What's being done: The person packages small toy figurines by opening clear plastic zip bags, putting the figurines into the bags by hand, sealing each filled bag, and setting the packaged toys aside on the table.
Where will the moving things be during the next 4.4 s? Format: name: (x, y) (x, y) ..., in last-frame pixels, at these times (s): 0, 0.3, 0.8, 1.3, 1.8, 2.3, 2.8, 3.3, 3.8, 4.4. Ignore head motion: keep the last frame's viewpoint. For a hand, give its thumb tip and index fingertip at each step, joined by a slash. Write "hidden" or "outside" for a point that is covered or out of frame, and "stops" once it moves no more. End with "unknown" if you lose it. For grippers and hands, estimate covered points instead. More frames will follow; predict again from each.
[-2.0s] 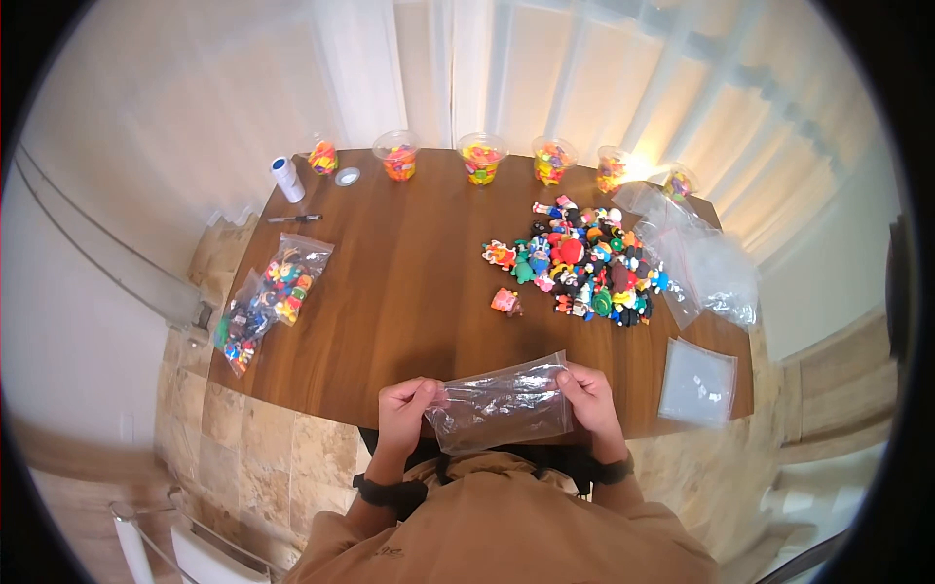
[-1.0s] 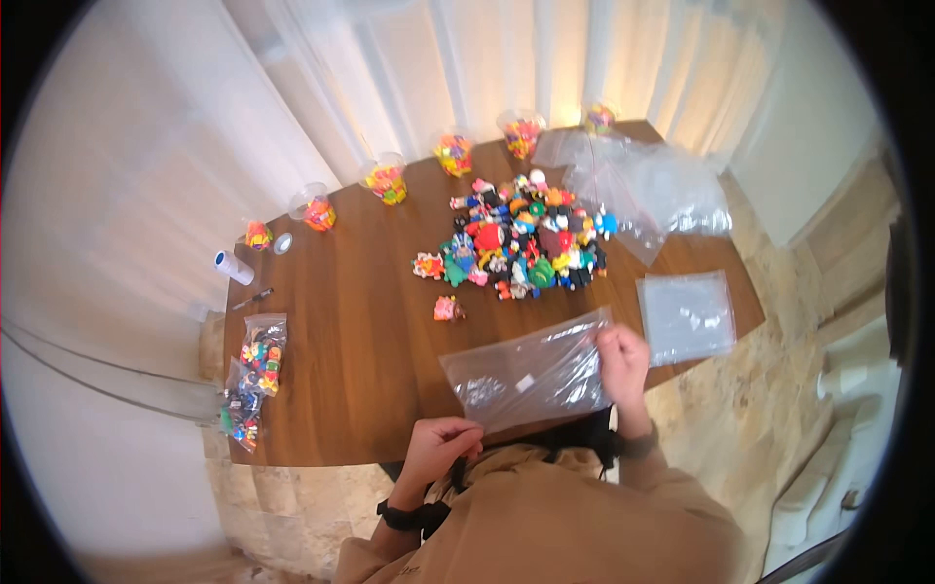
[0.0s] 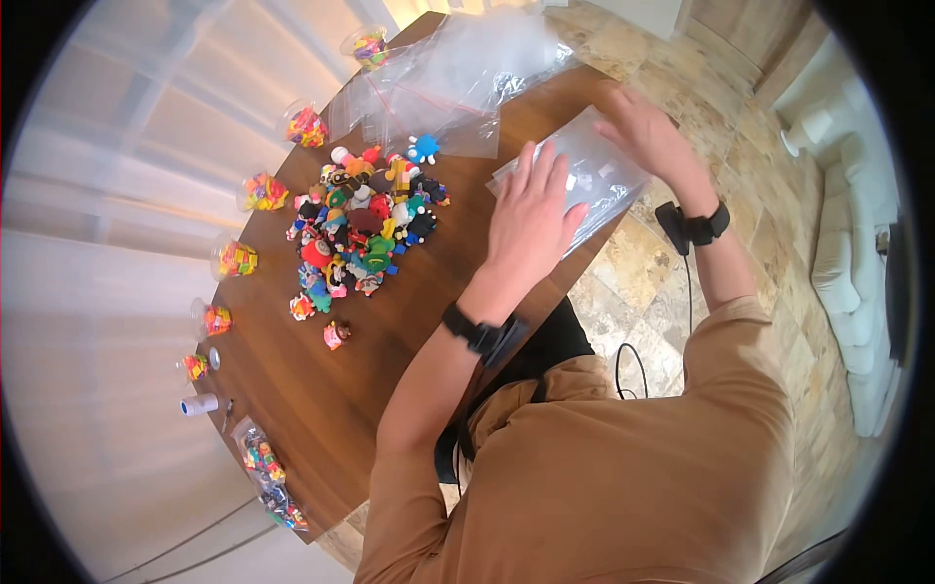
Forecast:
clear zip bag with yellow and red figurines: (257, 450) (257, 450) (257, 450) (257, 450) (257, 450) (259, 442) (349, 403) (343, 419) (341, 433) (342, 410)
left hand: (581, 210)/(558, 163) (588, 212)/(548, 158) (590, 222)/(544, 160) (585, 234)/(544, 176) (251, 425)/(227, 432) (267, 441)/(252, 438) (376, 416)/(344, 409) (353, 444)/(319, 431) (367, 438)/(359, 437) (334, 430)/(334, 427)
right hand: (596, 131)/(601, 99) (576, 178)/(570, 139) (572, 184)/(567, 143) (579, 172)/(565, 137) (568, 142)/(559, 103) (443, 330)/(416, 288) (371, 380)/(373, 377) (363, 392)/(364, 393) (352, 419)/(363, 420) (363, 367)/(371, 372)

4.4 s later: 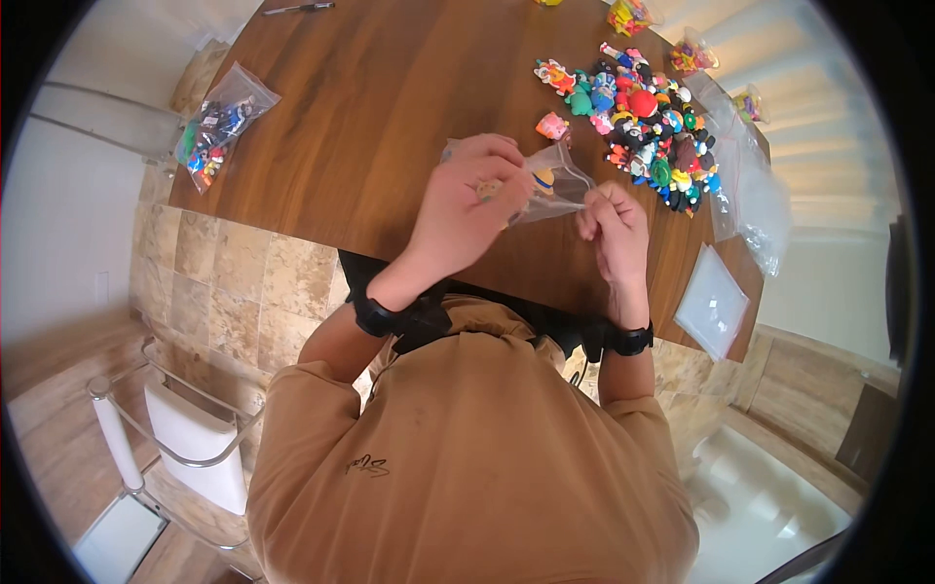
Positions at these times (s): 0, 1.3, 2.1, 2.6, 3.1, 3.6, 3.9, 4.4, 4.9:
clear zip bag with yellow and red figurines: (523, 181) (647, 96) (710, 139) (709, 146) (741, 148) (735, 136) (740, 99) (676, 61) (648, 111)
left hand: (524, 190)/(525, 187) (639, 44)/(631, 59) (737, 113)/(717, 112) (716, 108)/(714, 112) (785, 131)/(772, 119) (784, 106)/(775, 102) (772, 43)/(766, 41) outside (629, 36)/(637, 44)
right hand: (590, 196)/(591, 209) (697, 156)/(713, 130) (737, 173)/(735, 156) (739, 174)/(739, 158) (747, 180)/(739, 164) (747, 182)/(740, 168) (740, 176)/(729, 165) (736, 193)/(722, 184) (762, 220)/(754, 210)

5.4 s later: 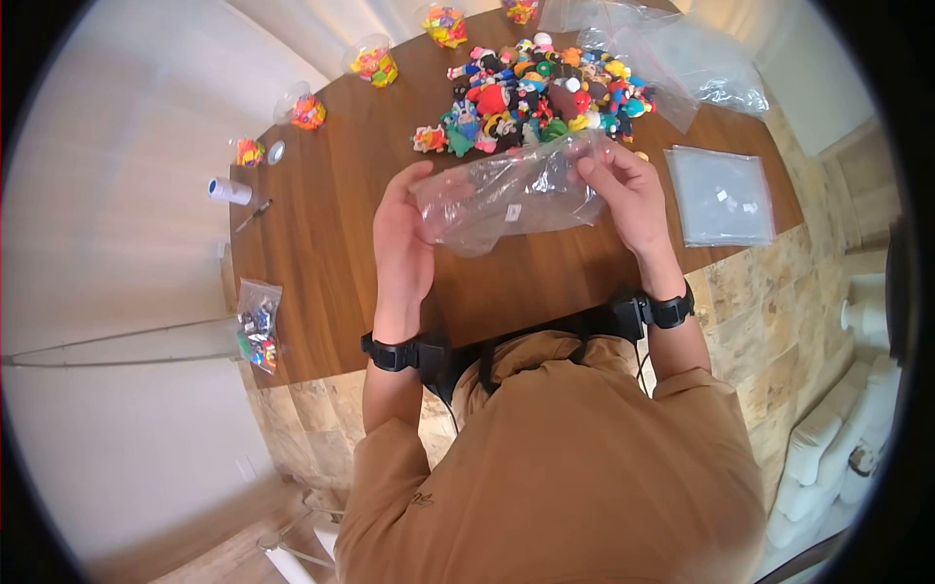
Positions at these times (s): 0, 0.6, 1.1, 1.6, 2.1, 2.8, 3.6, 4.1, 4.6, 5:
clear zip bag with yellow and red figurines: (511, 196) (536, 216) (676, 193) (718, 193) stops
clear zip bag with green and dark figurines: (257, 326) (257, 326) (257, 326) (257, 326) (268, 316) (370, 294) (378, 296) (374, 301) (375, 309) (397, 278)
left hand: (420, 190)/(435, 170) (432, 205)/(436, 196) (539, 289)/(541, 282) (284, 266)/(253, 260) (280, 298)/(263, 292) (422, 290)/(398, 269) (397, 284)/(404, 290) (382, 289)/(386, 302) (362, 270)/(377, 291) (359, 270)/(368, 292)
right hand: (584, 159)/(573, 157) (603, 158)/(598, 175) (740, 157)/(739, 169) (767, 169)/(777, 147) (587, 221)/(576, 186) (426, 250)/(424, 255) (405, 257)/(406, 268) (397, 283)/(399, 293) (393, 265)/(395, 273) (448, 211)/(453, 217)

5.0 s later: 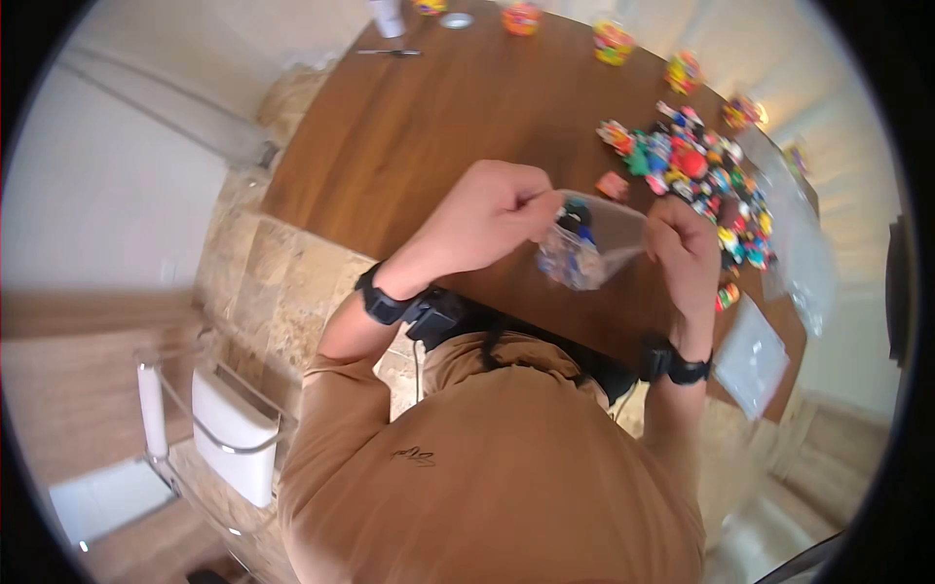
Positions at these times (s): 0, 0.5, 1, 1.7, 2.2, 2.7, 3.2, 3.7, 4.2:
clear zip bag with green and dark figurines: (587, 241) (599, 212) (736, 147) (787, 179) (773, 132) (645, 171) (596, 255) (736, 337) (729, 365)
left hand: (557, 203)/(542, 226) (532, 161)/(540, 167) (709, 95)/(707, 99) (828, 143)/(800, 125) (807, 80)/(778, 71) (574, 77)/(595, 109) (506, 214)/(529, 218) (519, 338)/(516, 343) (449, 363)/(447, 356)
right hand: (651, 225)/(650, 232) (588, 204)/(602, 209) (773, 182)/(764, 168) (791, 220)/(773, 215) (777, 206)/(774, 202) (746, 246)/(739, 230) (661, 263)/(662, 258) (783, 356)/(786, 354) (592, 394)/(584, 382)

